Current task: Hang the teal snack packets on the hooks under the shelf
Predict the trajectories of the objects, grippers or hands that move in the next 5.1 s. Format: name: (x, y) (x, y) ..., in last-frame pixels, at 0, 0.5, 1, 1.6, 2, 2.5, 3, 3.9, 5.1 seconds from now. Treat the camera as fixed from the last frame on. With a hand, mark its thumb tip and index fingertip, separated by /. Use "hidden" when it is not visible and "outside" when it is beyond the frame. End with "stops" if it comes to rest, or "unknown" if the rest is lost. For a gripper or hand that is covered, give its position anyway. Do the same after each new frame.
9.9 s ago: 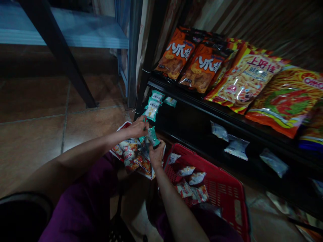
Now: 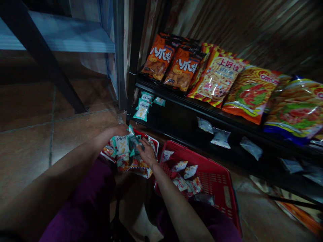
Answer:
teal snack packet: (133, 136) (154, 146) (191, 143) (189, 151) (188, 156) (186, 158) (187, 160) (184, 154) (178, 135)
right hand: (137, 145)/(138, 140) (169, 152)/(168, 144) (202, 156)/(199, 155) (210, 146)/(207, 141) (199, 149)/(195, 145) (201, 147)/(194, 147) (195, 147)/(190, 148) (200, 143)/(195, 145) (181, 149)/(181, 152)

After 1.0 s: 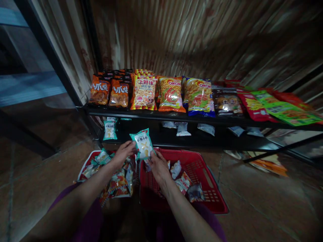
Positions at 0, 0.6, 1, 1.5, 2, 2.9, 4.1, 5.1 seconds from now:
teal snack packet: (143, 144) (146, 151) (147, 155) (146, 158) (146, 160) (142, 156) (133, 141) (132, 143)
left hand: (135, 141)/(136, 143) (145, 149)/(145, 146) (146, 154)/(146, 150) (147, 157)/(147, 153) (146, 149)/(147, 148) (137, 139)/(135, 145) (124, 131)/(122, 138) unknown
right hand: (152, 151)/(154, 151) (157, 141)/(158, 137) (151, 146)/(150, 144) (154, 144)/(151, 146) (150, 145)/(148, 148) (150, 141)/(151, 144) (137, 152)/(141, 154) (135, 153)/(139, 156)

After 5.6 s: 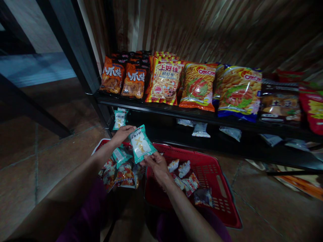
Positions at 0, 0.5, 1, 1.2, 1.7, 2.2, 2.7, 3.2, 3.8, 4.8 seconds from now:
teal snack packet: (141, 144) (141, 143) (141, 142) (141, 142) (141, 144) (140, 144) (141, 142) (150, 137) stops
left hand: (137, 128)/(137, 129) (137, 128)/(135, 130) (135, 127)/(134, 129) (135, 127)/(134, 129) (138, 127)/(136, 130) (135, 124)/(132, 129) (136, 125)/(134, 129) (136, 128)/(138, 136) (147, 136)/(145, 134) (147, 136)/(145, 133)
right hand: (145, 155)/(145, 153) (150, 151)/(152, 156) (151, 150)/(154, 155) (151, 150)/(153, 153) (151, 153)/(150, 151) (151, 151)/(155, 156) (154, 148)/(156, 151) (161, 146)/(163, 149) (157, 146)/(158, 148) (156, 146)/(159, 146)

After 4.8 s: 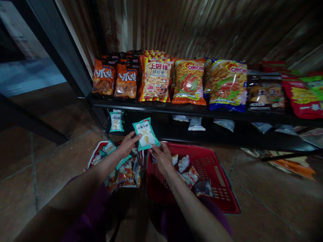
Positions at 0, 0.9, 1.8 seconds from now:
left hand: (143, 135)/(142, 132) (142, 136)/(139, 133) (138, 130)/(137, 130)
right hand: (153, 144)/(156, 143) (153, 144)/(154, 144) (144, 153)/(140, 149)

